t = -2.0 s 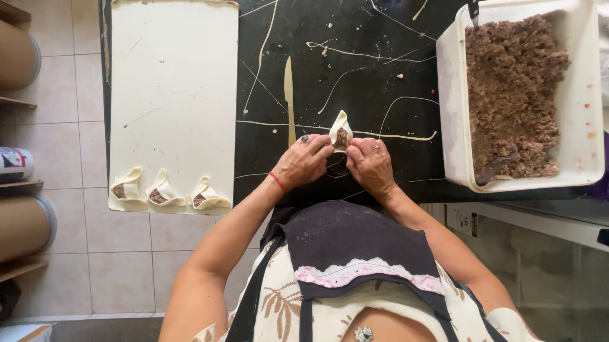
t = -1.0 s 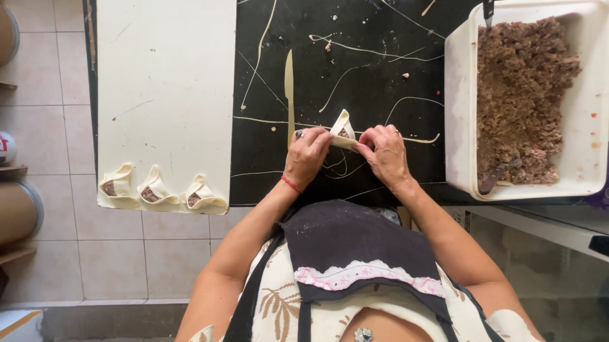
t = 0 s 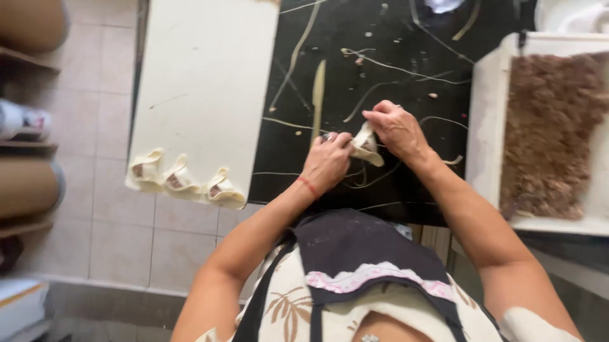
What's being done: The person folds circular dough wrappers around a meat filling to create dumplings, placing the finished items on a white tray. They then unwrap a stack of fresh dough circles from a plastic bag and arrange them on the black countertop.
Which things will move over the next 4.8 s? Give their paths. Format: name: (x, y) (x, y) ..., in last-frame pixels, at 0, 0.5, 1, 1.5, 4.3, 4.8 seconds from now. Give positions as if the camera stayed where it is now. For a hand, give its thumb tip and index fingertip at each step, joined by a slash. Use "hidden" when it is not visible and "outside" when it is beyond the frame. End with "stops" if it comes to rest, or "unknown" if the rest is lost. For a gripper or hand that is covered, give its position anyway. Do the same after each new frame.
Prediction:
folded meat dumpling: (365, 145) (367, 156) (347, 154) (233, 145) (227, 146) (227, 146)
table knife: (318, 103) (318, 103) (318, 103) (318, 103) (318, 103) (320, 63)
left hand: (348, 158)/(352, 149) (381, 161)/(366, 137) (339, 136)/(345, 129) (217, 151)/(220, 133) (408, 124)/(387, 66) (240, 168)/(245, 162)
right hand: (370, 120)/(362, 116) (367, 138)/(373, 134) (361, 165)/(359, 124) (340, 174)/(337, 139) unknown

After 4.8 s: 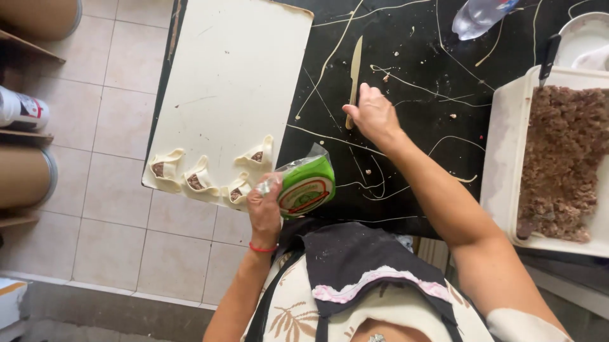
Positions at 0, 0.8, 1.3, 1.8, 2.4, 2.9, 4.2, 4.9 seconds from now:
table knife: (354, 81) (415, 146) (391, 162) (399, 155) (464, 181) stops
green plastic dough bag: (304, 185) (361, 137) (387, 111) (378, 141) (349, 143) (383, 154) (369, 166) (374, 167)
left hand: (284, 177)/(290, 172) (345, 122)/(340, 125) (369, 122)/(368, 120) (360, 134)/(358, 131) (316, 113)/(322, 125) (369, 145)/(362, 142) (357, 151)/(355, 153) (365, 153)/(361, 154)
right hand: (347, 107)/(363, 87) (425, 186)/(415, 181) (403, 192)/(393, 201) (415, 186)/(403, 198) (465, 206)/(464, 199) (388, 169)/(384, 156) (434, 203)/(439, 205) (368, 191)/(364, 185)

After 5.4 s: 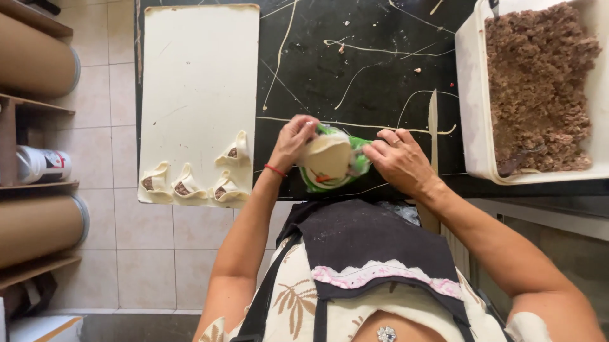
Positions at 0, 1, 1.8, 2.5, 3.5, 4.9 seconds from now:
green plastic dough bag: (335, 161) (372, 136) (284, 178) (330, 187) (308, 174) (313, 186)
stack of dough circles: (327, 157) (363, 156) (371, 145) (362, 137) (364, 146) (371, 140)
left hand: (313, 121)/(316, 128) (375, 142)/(373, 121) (273, 146)/(268, 143) (347, 143)/(350, 149) (369, 159)/(360, 150) (336, 145)/(330, 143)
right hand: (374, 154)/(365, 148) (366, 157)/(366, 139) (383, 148)/(393, 127) (357, 165)/(351, 158) (384, 125)/(383, 126) (406, 129)/(402, 133)

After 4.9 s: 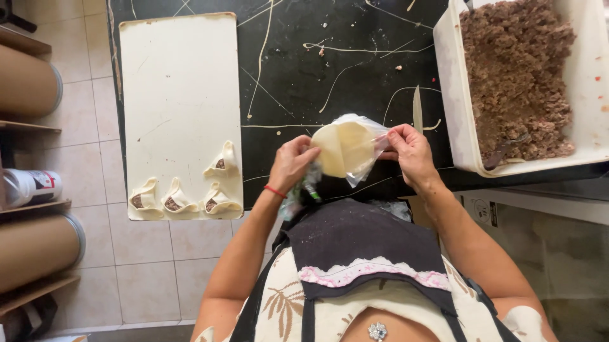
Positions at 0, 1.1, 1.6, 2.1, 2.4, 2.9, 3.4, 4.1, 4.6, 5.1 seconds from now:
green plastic dough bag: (302, 193) (225, 123) (316, 164) (299, 185) (324, 192) (298, 202) (292, 207) (282, 202) (303, 201) (290, 193)
round dough wrapper: (342, 148) (279, 97) stops
round dough wrapper: hidden hidden hidden (349, 148) (351, 148) (326, 152) (314, 155) (277, 154) stops
left hand: (321, 151)/(315, 148) (260, 87)/(255, 76) (345, 129)/(340, 113) (319, 151)/(314, 146) (366, 153)/(357, 144) (321, 164)/(314, 152) (295, 163)/(299, 160) (319, 158)/(313, 122) (307, 197)/(321, 176) (356, 160)/(340, 166)
right hand: (389, 129)/(385, 134) (352, 110)/(359, 89) (343, 123)/(343, 120) (375, 137)/(378, 132) (371, 136)/(375, 137) (318, 156)/(317, 150) (315, 153)/(313, 151) (364, 150)/(360, 148) (375, 141)/(379, 132) (379, 138)/(380, 139)

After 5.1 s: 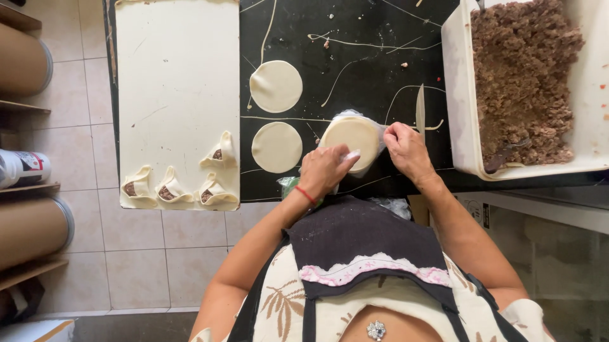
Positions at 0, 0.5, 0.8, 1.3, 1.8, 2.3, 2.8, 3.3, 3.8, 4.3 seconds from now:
green plastic dough bag: (290, 186) (317, 192) (300, 183) (237, 75) (213, 29) (311, 178) (288, 179) (313, 184) (329, 190) (223, 171)
round dough wrapper: (350, 143) (352, 145) (344, 142) (324, 54) (287, 24) stops
round dough wrapper: hidden hidden hidden hidden hidden (360, 134) (354, 144) (354, 136) (348, 144) (293, 121)
left hand: (359, 156)/(343, 161) (347, 149)/(339, 145) (324, 143)/(319, 143) (312, 49)/(314, 55) (275, 4)/outside (332, 158)/(320, 160) (339, 165)/(343, 157) (364, 154)/(357, 146) (357, 143)/(344, 146) (289, 132)/(287, 126)
right hand: (382, 134)/(383, 135) (353, 141)/(349, 139) (391, 135)/(391, 135) (383, 141)/(381, 137) (385, 136)/(381, 134) (390, 119)/(389, 113) (381, 127)/(380, 127) (378, 128)/(373, 125) (365, 133)/(362, 132) (398, 134)/(394, 130)

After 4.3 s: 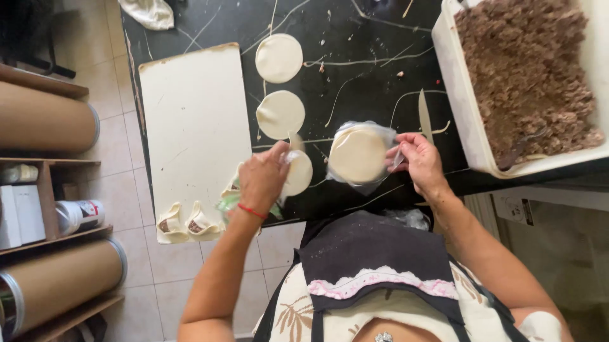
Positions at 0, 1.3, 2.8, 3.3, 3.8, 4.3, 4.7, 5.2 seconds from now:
green plastic dough bag: (234, 203) (325, 212) (315, 196) (319, 191) (319, 193) (332, 206) (328, 208) (327, 209)
round dough wrapper: (294, 147) (343, 45) stops
round dough wrapper: hidden (360, 150) (351, 153) (352, 151) (355, 153) (354, 163) (348, 167) (344, 165)
left hand: (291, 158)/(289, 153) (329, 190)/(336, 196) (377, 160)/(362, 163) (379, 170)/(371, 163) (373, 164)/(364, 159) (366, 162)/(357, 163) (355, 165)/(350, 168) (355, 166)/(346, 169)
right hand: (402, 143)/(398, 140) (383, 126)/(383, 124) (379, 138)/(378, 142) (367, 143)/(379, 136) (372, 143)/(374, 140) (367, 154)/(368, 149) (358, 160)/(359, 154) (356, 160)/(359, 154)

